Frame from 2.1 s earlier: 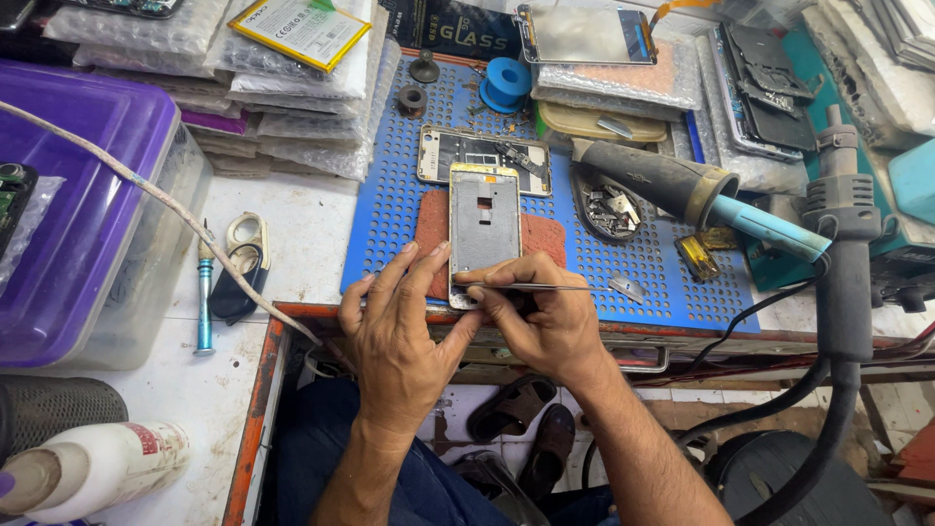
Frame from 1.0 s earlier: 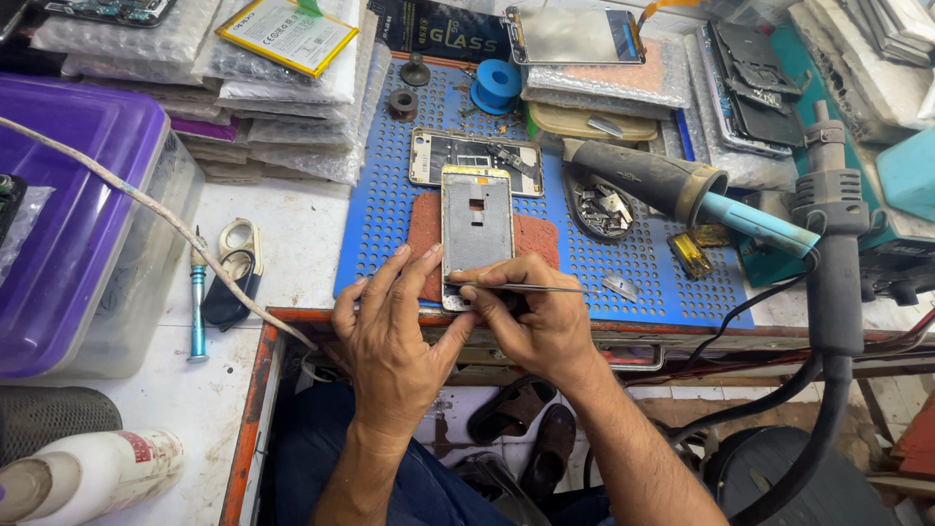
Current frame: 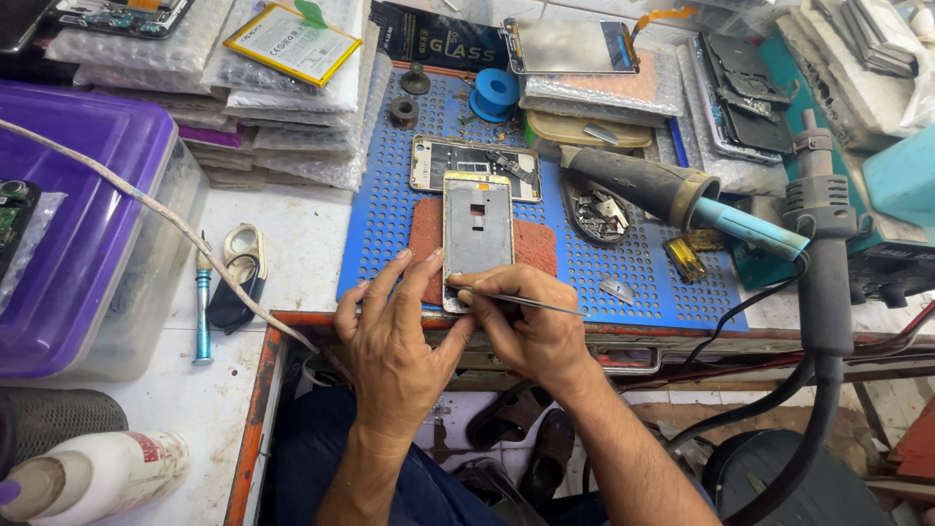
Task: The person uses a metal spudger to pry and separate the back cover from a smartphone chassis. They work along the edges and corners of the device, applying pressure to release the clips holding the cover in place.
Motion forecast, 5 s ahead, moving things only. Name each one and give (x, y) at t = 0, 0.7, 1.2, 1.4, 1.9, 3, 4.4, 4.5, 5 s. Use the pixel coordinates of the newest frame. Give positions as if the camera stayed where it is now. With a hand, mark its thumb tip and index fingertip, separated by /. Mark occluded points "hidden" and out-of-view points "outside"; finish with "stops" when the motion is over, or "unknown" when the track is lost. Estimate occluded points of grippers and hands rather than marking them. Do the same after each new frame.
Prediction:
thin metal spudger: (517, 300) (520, 297) (514, 301) (514, 300) (566, 265) (552, 252) stops
gold-edged phone chassis with grey plate: (478, 243) (480, 244) (481, 245) (482, 244) (489, 251) (501, 254) stops
left hand: (477, 322)/(437, 259) (480, 323)/(440, 259) (477, 322)/(431, 260) (476, 324)/(435, 259) (454, 297)/(439, 279) (452, 276)/(442, 274) (458, 284)/(442, 285) (458, 284)/(445, 283) (452, 280)/(440, 280)
right hand: (471, 294)/(487, 284) (472, 296)/(490, 287) (463, 292)/(483, 283) (464, 290)/(486, 283) (509, 274)/(528, 260) (507, 274)/(511, 258) (501, 275)/(508, 260) stops

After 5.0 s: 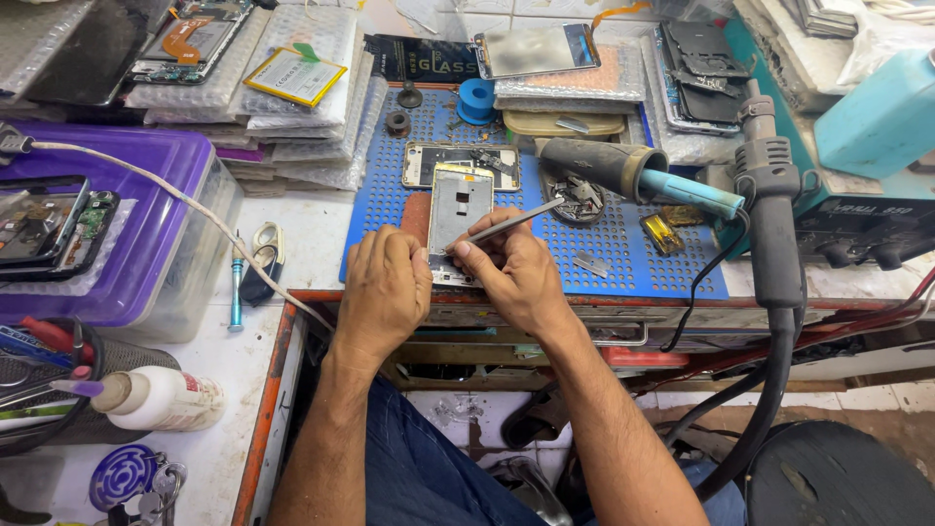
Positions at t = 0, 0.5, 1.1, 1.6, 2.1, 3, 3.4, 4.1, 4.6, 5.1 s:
thin metal spudger: (505, 224) (513, 228) (489, 241) (494, 250) stops
left hand: (424, 252)/(414, 252) (410, 261)/(397, 277) (499, 282)/(377, 245) (488, 269)/(396, 245) (486, 270)/(406, 245) stops
right hand: (464, 247)/(474, 234) (469, 250)/(479, 234) (448, 262)/(450, 248) (452, 265)/(467, 252) stops

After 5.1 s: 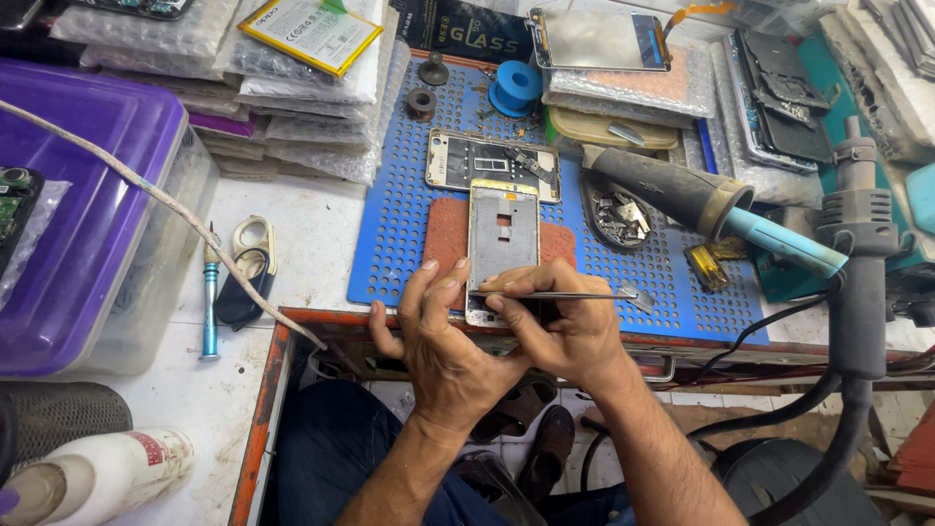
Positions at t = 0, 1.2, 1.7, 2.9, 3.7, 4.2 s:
left hand: (540, 312)/(457, 283) (541, 312)/(461, 284) (545, 314)/(459, 282) (544, 325)/(452, 284) (494, 332)/(460, 315) (496, 332)/(459, 316)

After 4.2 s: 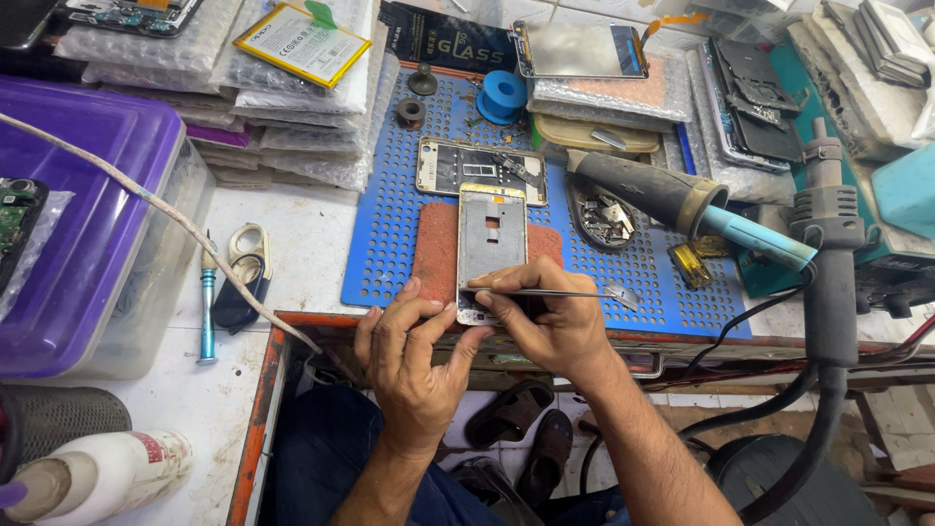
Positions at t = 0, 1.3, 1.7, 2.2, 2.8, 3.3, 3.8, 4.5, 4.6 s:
thin metal spudger: (539, 292) (538, 294) (538, 298) (539, 299) (537, 296) (535, 300) (534, 302) (552, 285) (561, 290)
right hand: (486, 295)/(505, 289) (486, 295)/(507, 288) (486, 293)/(508, 287) (487, 295)/(509, 288) (486, 294)/(508, 289) (482, 295)/(507, 290) (483, 295)/(503, 289) (500, 296)/(518, 283) (510, 301)/(529, 288)

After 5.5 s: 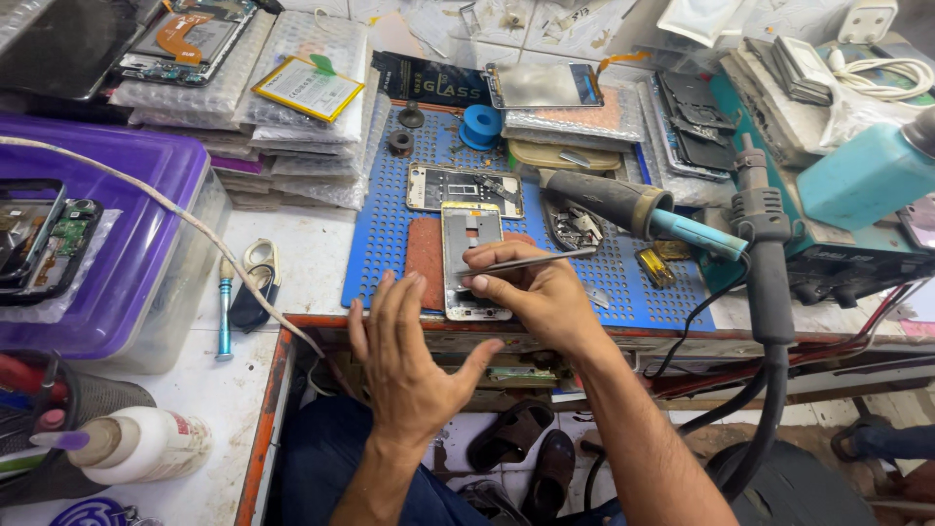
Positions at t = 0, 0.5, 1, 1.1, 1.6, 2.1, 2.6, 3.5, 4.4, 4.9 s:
thin metal spudger: (530, 262) (510, 255) stops
left hand: (496, 346)/(419, 282) (511, 314)/(433, 277) (509, 313)/(435, 293) stops

